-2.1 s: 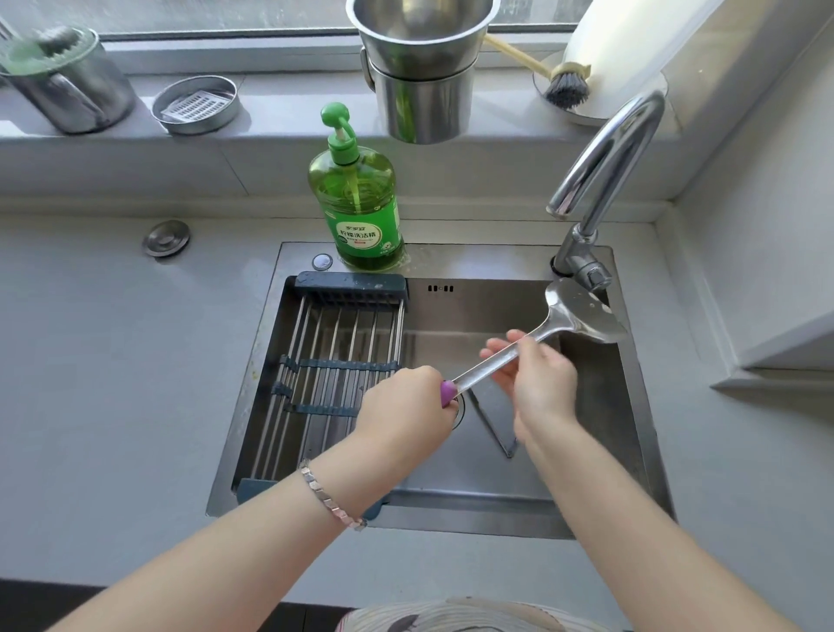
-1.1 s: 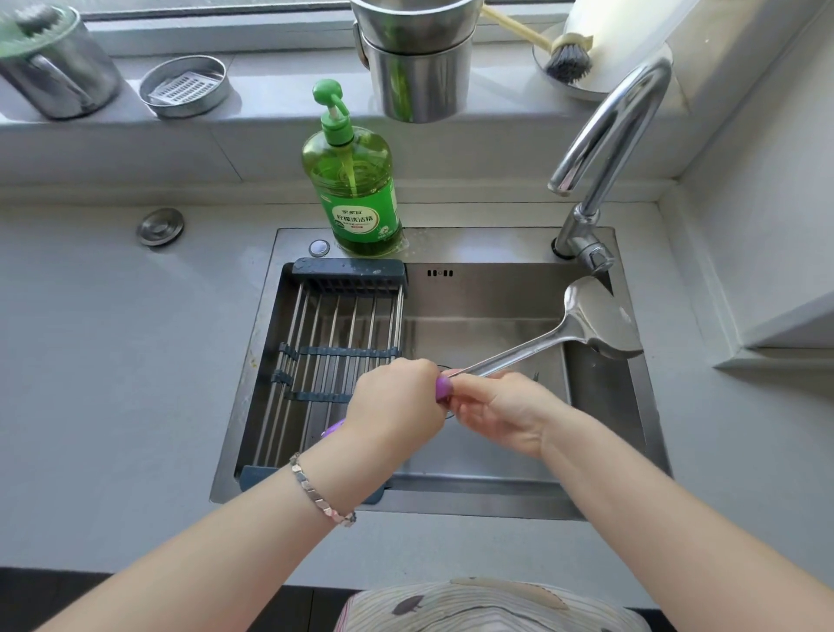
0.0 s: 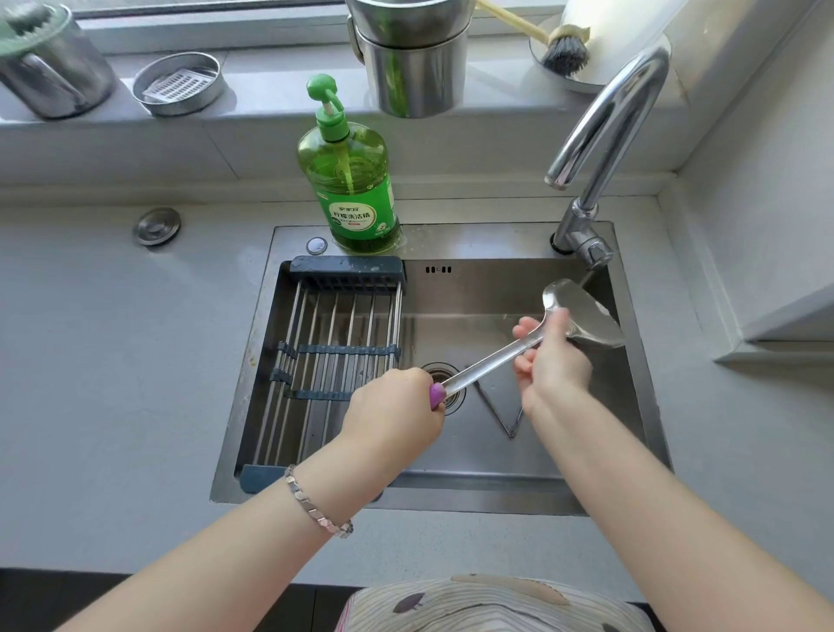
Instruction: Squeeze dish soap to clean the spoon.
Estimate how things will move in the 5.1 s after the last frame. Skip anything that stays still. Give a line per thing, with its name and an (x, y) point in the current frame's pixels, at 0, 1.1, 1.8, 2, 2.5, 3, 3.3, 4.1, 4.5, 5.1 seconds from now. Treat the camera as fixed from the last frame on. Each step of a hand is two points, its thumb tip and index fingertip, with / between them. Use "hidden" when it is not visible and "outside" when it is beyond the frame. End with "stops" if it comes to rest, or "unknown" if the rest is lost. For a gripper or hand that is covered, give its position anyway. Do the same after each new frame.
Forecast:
steel spatula with purple handle: (477, 371) (479, 369) (430, 346) (406, 348) (387, 337) (346, 292) (343, 280) (334, 268) (377, 279) (374, 296)
left hand: (441, 383)/(423, 404) (439, 372)/(426, 395) (373, 263)/(414, 278) (315, 274)/(344, 277) (266, 295)/(306, 295) (253, 256)/(281, 248) (257, 233)/(286, 226) (244, 232)/(272, 224) (279, 227)/(303, 235) (259, 254)/(290, 265)
right hand: (548, 310)/(516, 329) (566, 302)/(527, 312) (430, 344)/(431, 378) (431, 376)/(447, 386) (453, 338)/(470, 335) (372, 134)/(372, 177) (308, 85)/(311, 116) (358, 116)/(335, 150) (412, 264)/(447, 314) (479, 300)/(489, 291)

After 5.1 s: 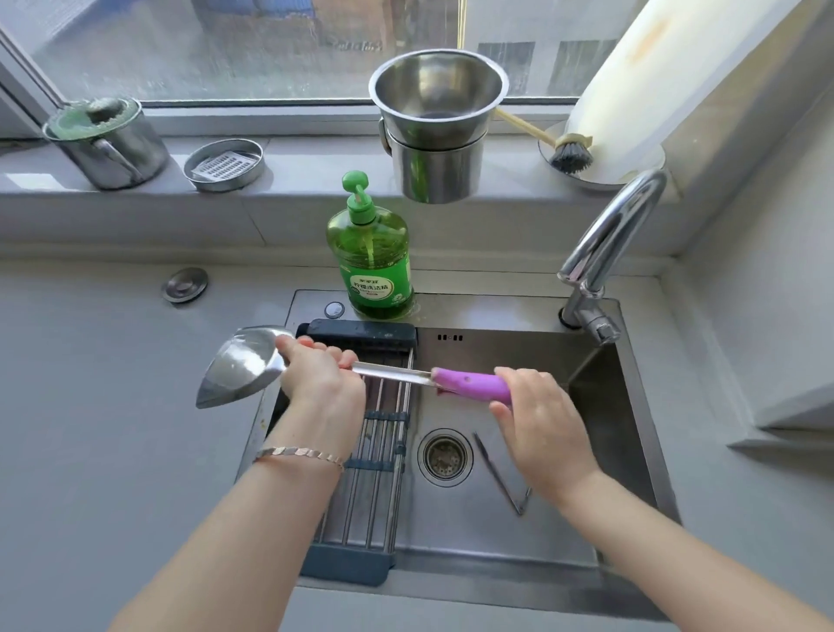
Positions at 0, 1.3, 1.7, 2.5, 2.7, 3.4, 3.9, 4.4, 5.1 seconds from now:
steel spatula with purple handle: (394, 374) (400, 401) (408, 419) (411, 420) (424, 411) (404, 405) (386, 402) (395, 409) (415, 417)
left hand: (287, 329)/(316, 343) (269, 310)/(319, 349) (351, 366)/(356, 370) (288, 390)/(315, 408) (356, 343)/(377, 366) (328, 357)/(376, 397) (313, 356)/(361, 394) (337, 359)/(372, 399) (360, 366)/(390, 406)
right hand: (495, 384)/(503, 372) (478, 427)/(477, 484) (465, 433)/(477, 451) (481, 460)/(479, 448) (491, 412)/(514, 477) (462, 454)/(474, 400) (470, 468)/(472, 409) (467, 448)/(474, 410) (489, 435)/(498, 435)

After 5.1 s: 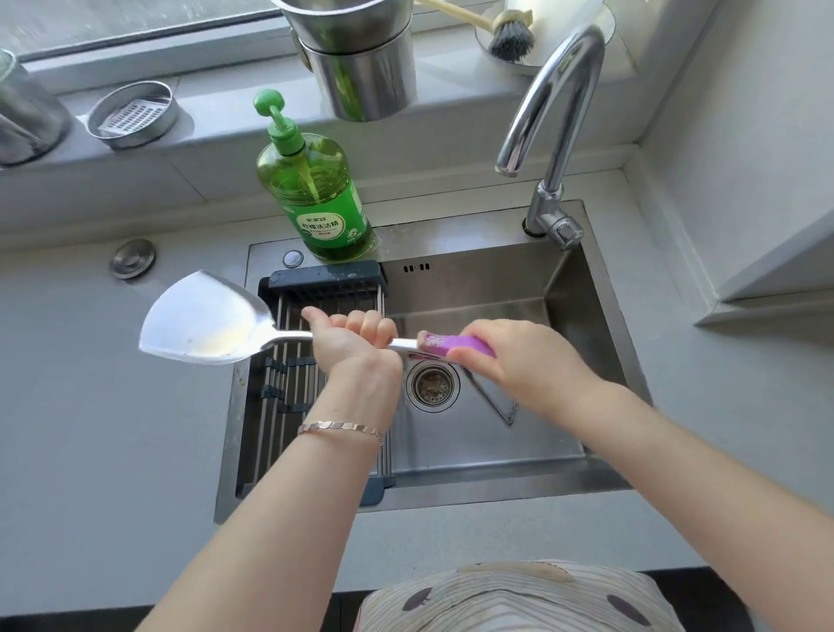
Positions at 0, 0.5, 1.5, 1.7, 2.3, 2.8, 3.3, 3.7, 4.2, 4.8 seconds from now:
steel spatula with purple handle: (371, 341) (392, 337) (441, 322) (466, 336) (456, 353) (468, 348) (453, 358) (455, 349) (453, 348) (435, 379)
left hand: (309, 302)/(342, 333) (356, 277)/(373, 323) (450, 316)/(458, 338) (461, 396)/(469, 373) (405, 362)/(395, 375) (424, 390)/(406, 407) (431, 423)/(422, 421) (425, 386)/(402, 403) (409, 362)/(388, 356) (425, 394)/(400, 402)
right hand: (446, 345)/(459, 346) (433, 357)/(431, 388) (439, 350)/(429, 359) (441, 346)/(436, 348) (450, 369)/(461, 302) (426, 415)/(433, 343) (422, 432)/(428, 354) (453, 360)/(469, 318) (437, 387)/(449, 319) (484, 362)/(459, 358)

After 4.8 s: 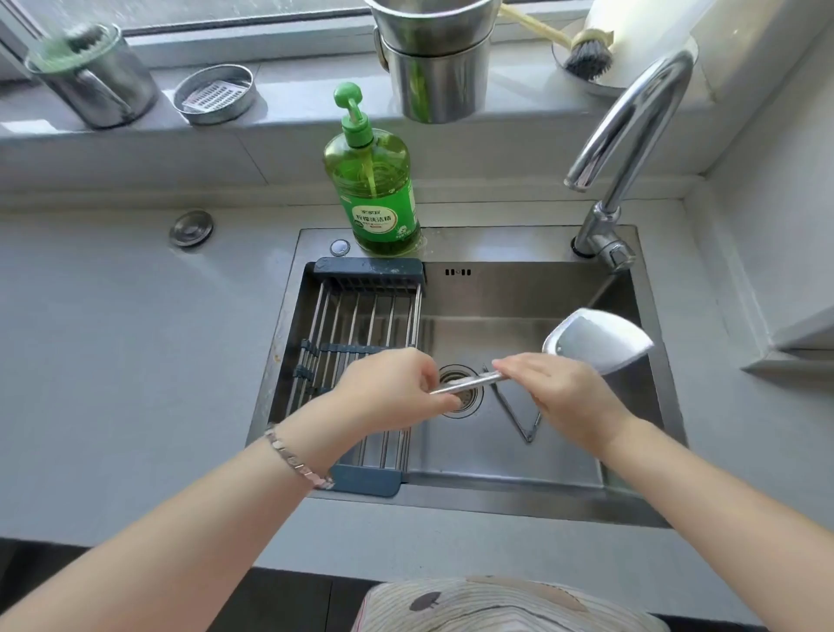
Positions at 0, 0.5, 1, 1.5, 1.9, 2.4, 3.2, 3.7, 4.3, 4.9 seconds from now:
steel spatula with purple handle: (472, 382) (343, 305) (328, 295) (334, 287) (326, 277) (345, 289) (377, 344) (387, 348) (398, 350) (403, 351)
left hand: (461, 395)/(435, 400) (399, 287)/(354, 308) (375, 279)/(336, 292) (381, 271)/(342, 284) (378, 262)/(331, 273) (408, 265)/(358, 277) (453, 331)/(404, 338) (467, 340)/(413, 335) (474, 364)/(420, 349) (481, 364)/(415, 353)
right hand: (523, 373)/(498, 365) (392, 227)/(396, 230) (332, 90)/(335, 114) (333, 95)/(335, 109) (331, 84)/(332, 118) (436, 333)/(447, 306) (496, 368)/(521, 318) (485, 394)/(498, 329) (531, 350)/(541, 359) (515, 347)/(561, 364)

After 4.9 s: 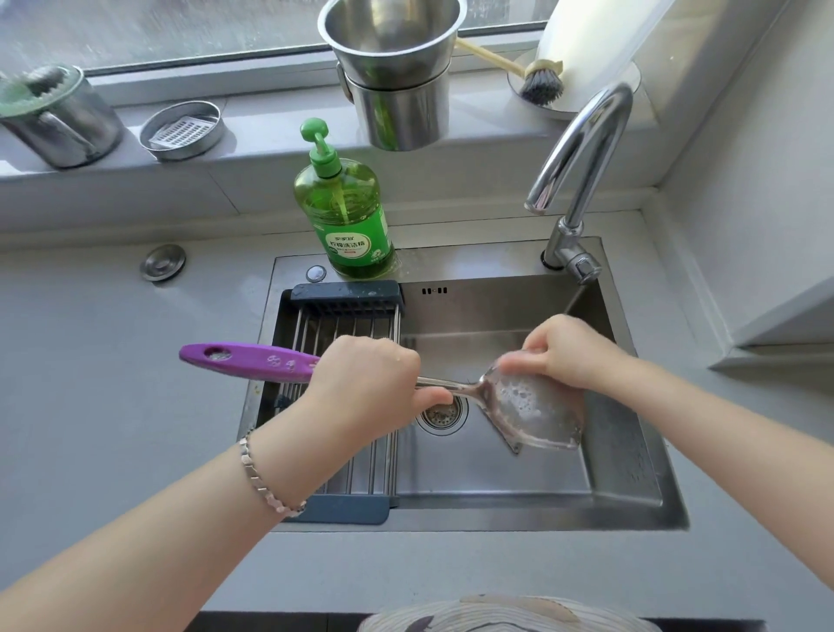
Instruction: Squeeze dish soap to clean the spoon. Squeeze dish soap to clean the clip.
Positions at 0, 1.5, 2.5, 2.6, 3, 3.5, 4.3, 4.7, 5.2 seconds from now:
steel spatula with purple handle: (380, 377) (392, 399) (459, 418) stops
small steel tongs (clip): (509, 440) (509, 440) (509, 440) (509, 440) (529, 409) (465, 359) (329, 263) (343, 266) (342, 268)
left hand: (458, 384)/(392, 378) (453, 375)/(402, 400) (473, 421)/(469, 405) (506, 424)/(506, 411) (529, 427)/(522, 425) (459, 370)/(463, 381) (319, 275)/(324, 281) (329, 275)/(339, 283) (333, 274)/(341, 281)
right hand: (491, 364)/(536, 378) (511, 429)/(510, 411) (560, 416)/(547, 416) (565, 419)/(552, 420) (570, 417)/(555, 416) (539, 385)/(522, 384) (306, 122)/(313, 173) (307, 132)/(306, 150) (308, 130)/(310, 153)

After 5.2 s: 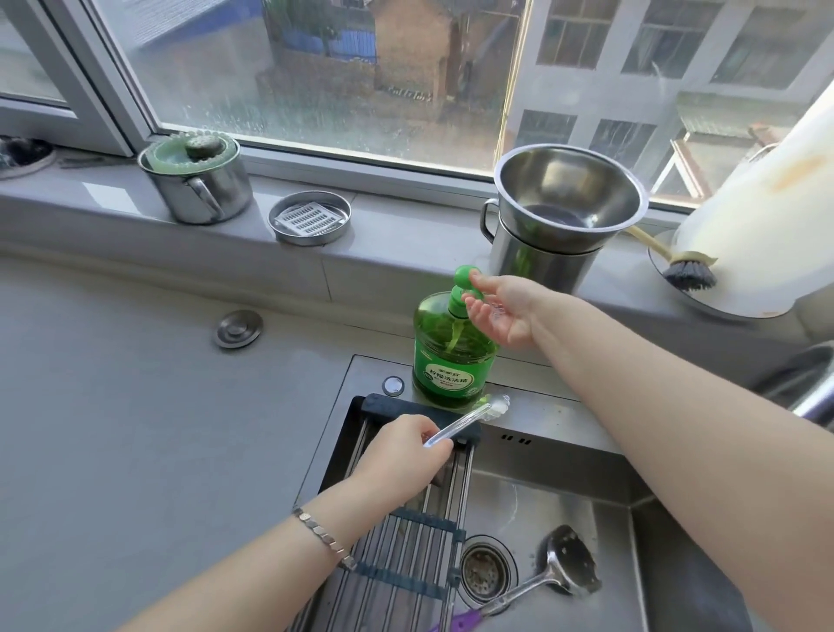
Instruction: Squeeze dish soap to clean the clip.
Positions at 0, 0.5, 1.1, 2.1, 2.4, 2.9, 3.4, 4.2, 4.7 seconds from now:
small steel tongs (clip): (457, 425) (503, 474) (592, 562) outside outside (626, 627) (661, 610) (632, 599) outside
left hand: (449, 432)/(452, 439) (511, 492)/(496, 504) outside outside outside outside outside outside outside
right hand: (463, 273)/(461, 299) (509, 533)/(500, 444) outside/(623, 542) outside outside outside/(645, 594) outside outside/(626, 631) outside/(635, 615)

